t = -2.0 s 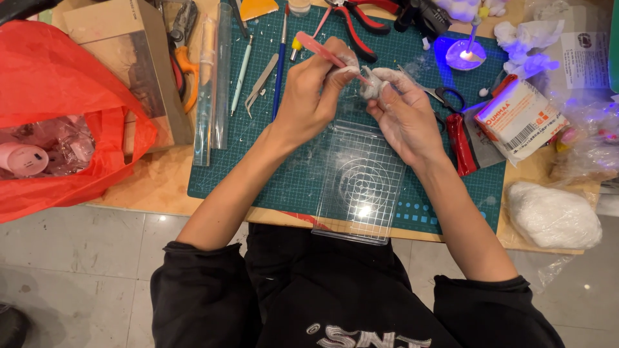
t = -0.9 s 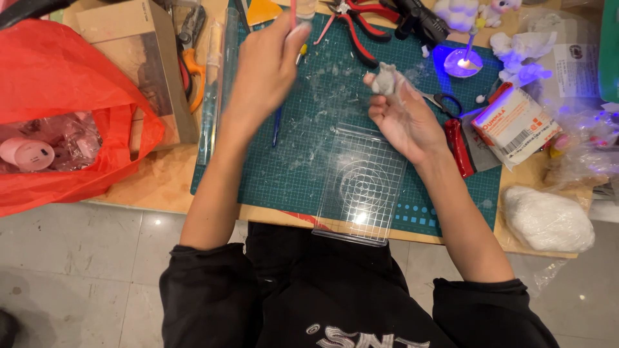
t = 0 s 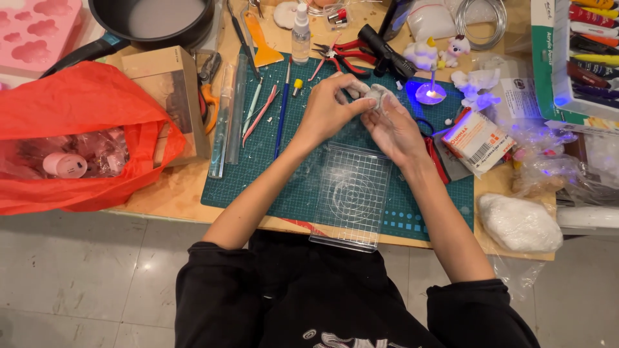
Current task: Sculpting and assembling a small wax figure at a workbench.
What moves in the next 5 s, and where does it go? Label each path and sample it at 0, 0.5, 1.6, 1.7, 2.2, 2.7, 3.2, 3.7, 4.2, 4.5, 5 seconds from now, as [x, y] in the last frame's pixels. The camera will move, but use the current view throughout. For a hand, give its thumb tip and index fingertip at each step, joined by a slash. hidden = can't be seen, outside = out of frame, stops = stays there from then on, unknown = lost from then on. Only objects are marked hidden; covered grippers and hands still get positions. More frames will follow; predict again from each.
small grey sculpted figure: [376, 98] [377, 98] [361, 102] [362, 101] [366, 101] [367, 100] [369, 100] stops
left hand: [372, 103]/[365, 93] [373, 103]/[367, 93] [355, 100]/[352, 98] [353, 98]/[352, 96] [357, 96]/[359, 89] [360, 101]/[362, 86] [359, 107]/[364, 88] [359, 108]/[364, 92] [360, 107]/[361, 93] [363, 112]/[361, 95] [356, 99]/[360, 85]
right hand: [388, 96]/[374, 88] [391, 94]/[377, 92] [373, 103]/[358, 100] [370, 106]/[360, 98] [367, 108]/[362, 97] [371, 106]/[365, 97] [375, 106]/[365, 96] [378, 107]/[366, 97] [381, 107]/[366, 101] stops

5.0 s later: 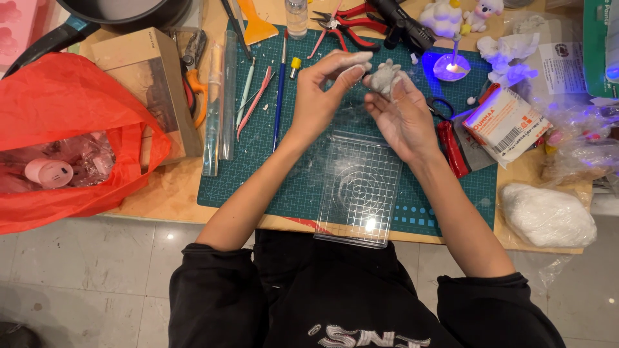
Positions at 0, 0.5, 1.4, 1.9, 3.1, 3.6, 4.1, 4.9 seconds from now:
small grey sculpted figure: [384, 77] [369, 92] [369, 88] [385, 97] [407, 52] [406, 55] [406, 64] [404, 64]
left hand: [364, 76]/[370, 58] [368, 86]/[372, 62] [359, 79]/[370, 77] [364, 85]/[374, 90] [388, 62]/[373, 52] [390, 62]/[374, 47] [384, 54]/[378, 46] [382, 56]/[372, 49]
right hand: [400, 82]/[381, 72] [392, 80]/[377, 69] [398, 84]/[379, 82] [398, 87]/[380, 88] [390, 82]/[403, 56] [391, 79]/[401, 58] [390, 61]/[394, 52] [389, 61]/[394, 54]

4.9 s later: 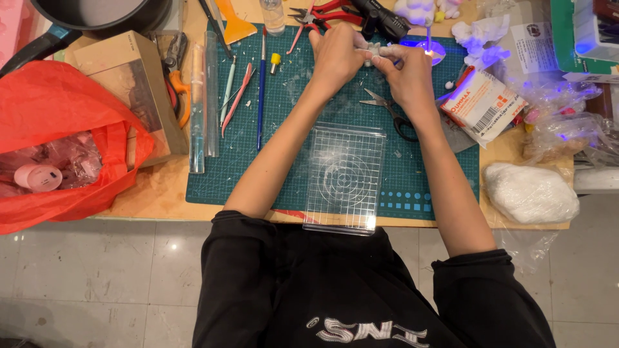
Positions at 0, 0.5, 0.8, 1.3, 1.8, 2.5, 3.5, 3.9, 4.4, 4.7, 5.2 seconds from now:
small grey sculpted figure: [373, 53] [373, 51] [372, 51] [383, 63] stops
grey stem on round base with yellow blob: [429, 50] [429, 50] [429, 50] [429, 50] [429, 50] [451, 62] [419, 34] [417, 43] [410, 42] [408, 45] [401, 54]
left hand: [368, 53]/[358, 47] [367, 53]/[359, 46] [367, 53]/[360, 47] [357, 47]/[358, 44] [406, 16]/outside [446, 41]/[444, 36] [394, 50]/[405, 54] [398, 56]/[410, 56] [402, 64]/[405, 59] [398, 67]/[398, 61] [390, 73]/[383, 67]
right hand: [374, 57]/[379, 50] [378, 53]/[379, 48] [378, 50]/[378, 50] [398, 46]/[394, 49] [584, 35]/[534, 83] [489, 86]/[456, 81] [418, 59]/[411, 44] [409, 57]/[408, 46] [407, 58]/[406, 45] [400, 60]/[401, 51] [398, 62]/[399, 58]

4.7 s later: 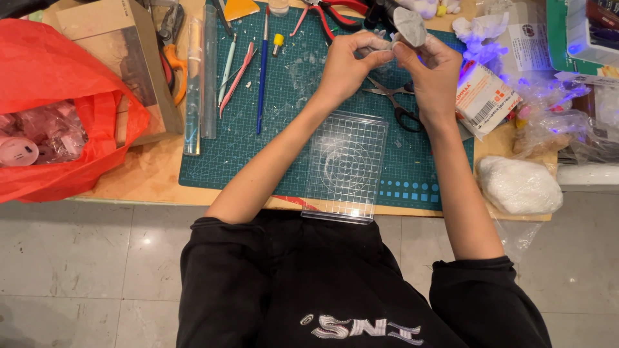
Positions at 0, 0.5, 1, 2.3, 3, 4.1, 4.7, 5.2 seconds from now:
grey stem on round base with yellow blob: [407, 29] [398, 39] [405, 40] [407, 34] stops
left hand: [391, 55]/[392, 50] [383, 61]/[376, 55] [373, 68]/[365, 51] [376, 64]/[368, 51] [378, 65]/[369, 49] [382, 64]/[369, 50] [381, 62]/[370, 47] [374, 60]/[370, 47]

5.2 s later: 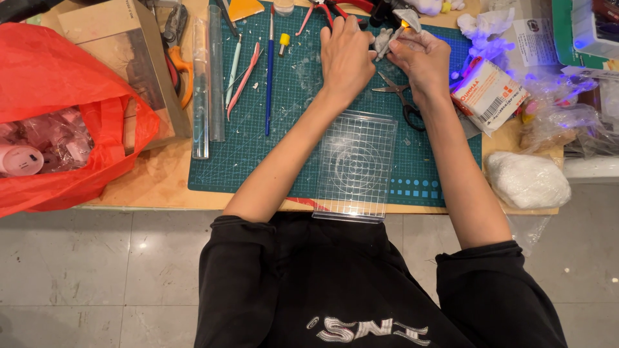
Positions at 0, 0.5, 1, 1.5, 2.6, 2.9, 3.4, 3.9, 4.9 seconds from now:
left hand: [374, 54]/[370, 42] [375, 49]/[369, 43] [376, 51]/[367, 45] [379, 52]/[368, 44] [384, 54]/[370, 42] [386, 54]/[370, 42] [383, 59]/[370, 37] [377, 46]/[370, 31] [379, 42]/[371, 30]

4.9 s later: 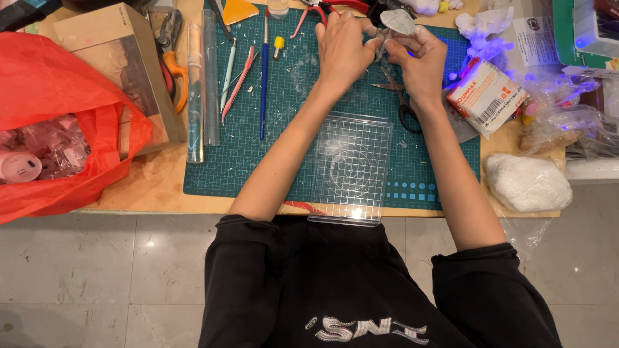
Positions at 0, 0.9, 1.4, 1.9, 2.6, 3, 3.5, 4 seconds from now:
grey stem on round base with yellow blob: [396, 25] [451, 2] outside outside outside outside outside outside
black-handled scissors: [398, 89] [398, 89] [398, 89] [398, 89] [397, 95] [390, 94] [356, 72] [317, 67]
left hand: [378, 42]/[369, 31] [405, 50]/[395, 48] [367, 35]/[365, 31] [375, 33]/[374, 31] [317, 2]/outside outside outside [289, 12]/outside
right hand: [388, 43]/[391, 29] [434, 26]/[435, 13] [430, 20]/[435, 1] [396, 33]/[393, 15] [414, 114]/[415, 80] [409, 113]/[401, 84] [365, 105]/[344, 85] [336, 69]/[303, 84]

